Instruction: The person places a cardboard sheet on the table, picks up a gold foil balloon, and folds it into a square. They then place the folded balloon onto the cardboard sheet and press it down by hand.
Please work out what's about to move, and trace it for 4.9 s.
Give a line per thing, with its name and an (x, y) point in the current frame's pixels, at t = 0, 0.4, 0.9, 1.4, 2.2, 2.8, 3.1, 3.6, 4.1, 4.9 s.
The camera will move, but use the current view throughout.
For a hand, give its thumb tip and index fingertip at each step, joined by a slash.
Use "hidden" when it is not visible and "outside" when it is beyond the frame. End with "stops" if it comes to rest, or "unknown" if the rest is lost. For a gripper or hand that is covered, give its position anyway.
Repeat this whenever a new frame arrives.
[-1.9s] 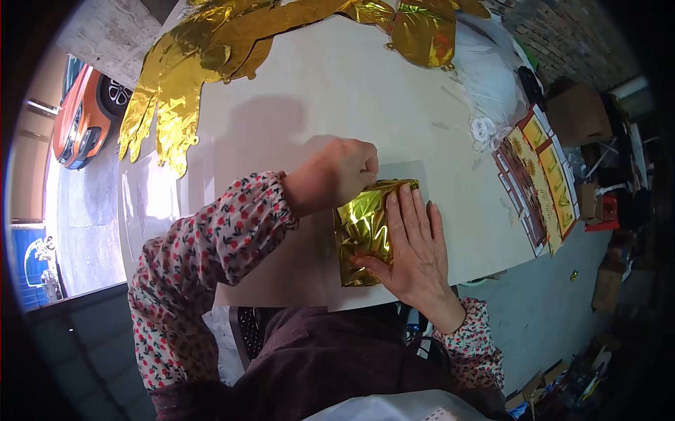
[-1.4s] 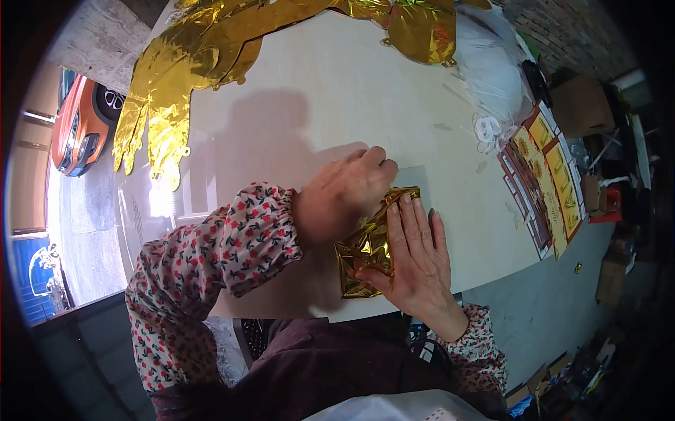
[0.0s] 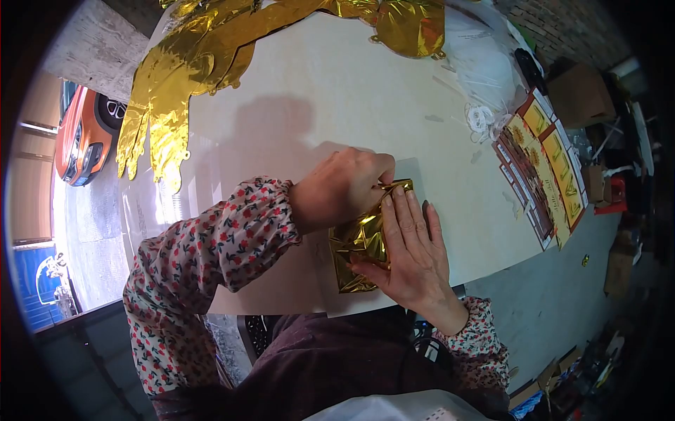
left hand: (379, 187)/(376, 180) (380, 188)/(373, 186) (371, 195)/(366, 189) (364, 192)/(359, 188) (367, 194)/(368, 187) (373, 205)/(367, 210) (362, 207)/(357, 204) (353, 196)/(340, 201) (371, 201)/(373, 186) (373, 198)/(371, 197)

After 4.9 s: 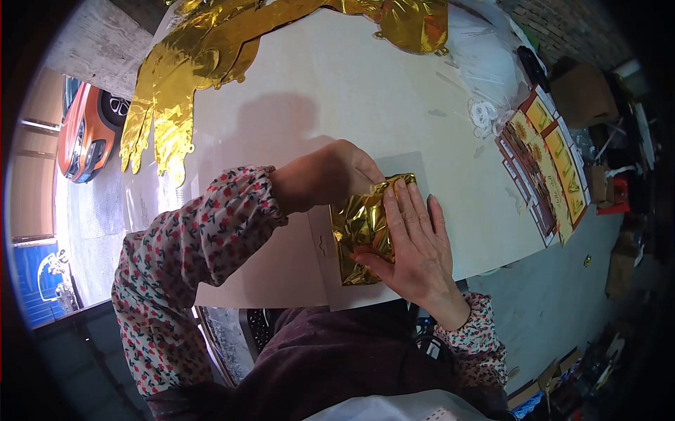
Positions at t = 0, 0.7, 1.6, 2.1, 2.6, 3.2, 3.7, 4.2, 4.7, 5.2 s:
left hand: (377, 190)/(375, 190) (376, 202)/(369, 200) (355, 197)/(341, 200) (378, 184)/(390, 165) (383, 173)/(389, 171) (383, 186)/(383, 168) (369, 182)/(376, 181) (345, 191)/(353, 188) (344, 238)/(355, 204) (344, 279)/(327, 193)
right hand: (361, 257)/(390, 190) (360, 257)/(388, 190) (359, 257)/(380, 195) (359, 258)/(380, 192) (358, 260)/(381, 191) (358, 259)/(381, 191) (359, 258)/(375, 194) unknown

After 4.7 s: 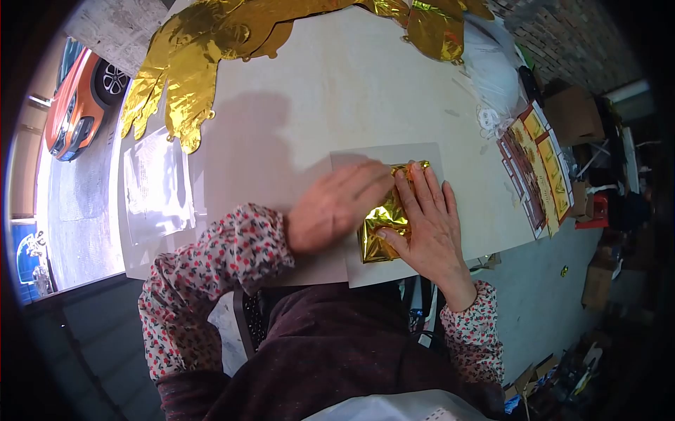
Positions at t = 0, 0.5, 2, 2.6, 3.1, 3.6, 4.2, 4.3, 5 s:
folded gold foil balloon: (397, 209) (396, 211) (404, 212) (399, 214) (397, 216) (394, 216) (398, 222) stops
left hand: (376, 209)/(390, 177) (369, 252)/(363, 166) unknown
right hand: (381, 230)/(401, 174) (381, 230)/(402, 173) (420, 215)/(425, 175) (445, 199)/(460, 158) (381, 201)/(395, 155) (373, 208)/(394, 156) unknown

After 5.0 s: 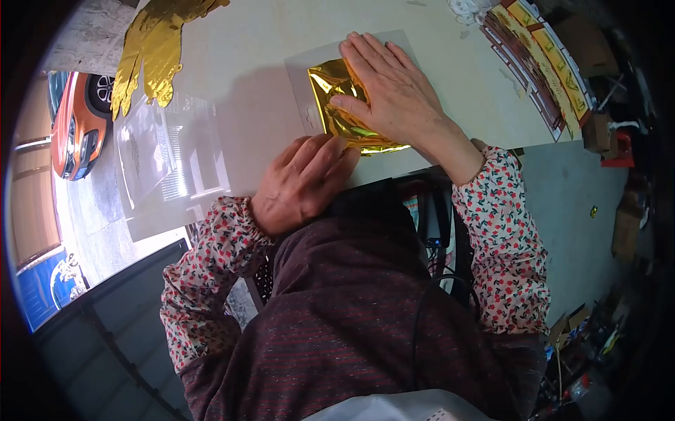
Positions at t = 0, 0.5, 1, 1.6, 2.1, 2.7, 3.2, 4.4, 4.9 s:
left hand: (332, 184)/(353, 148) (346, 170)/(360, 146) (345, 166)/(357, 145) (350, 168)/(367, 142) (345, 165)/(360, 145) (342, 169)/(352, 145) (342, 173)/(363, 145) (372, 215)/(365, 153) (391, 212)/(378, 148)

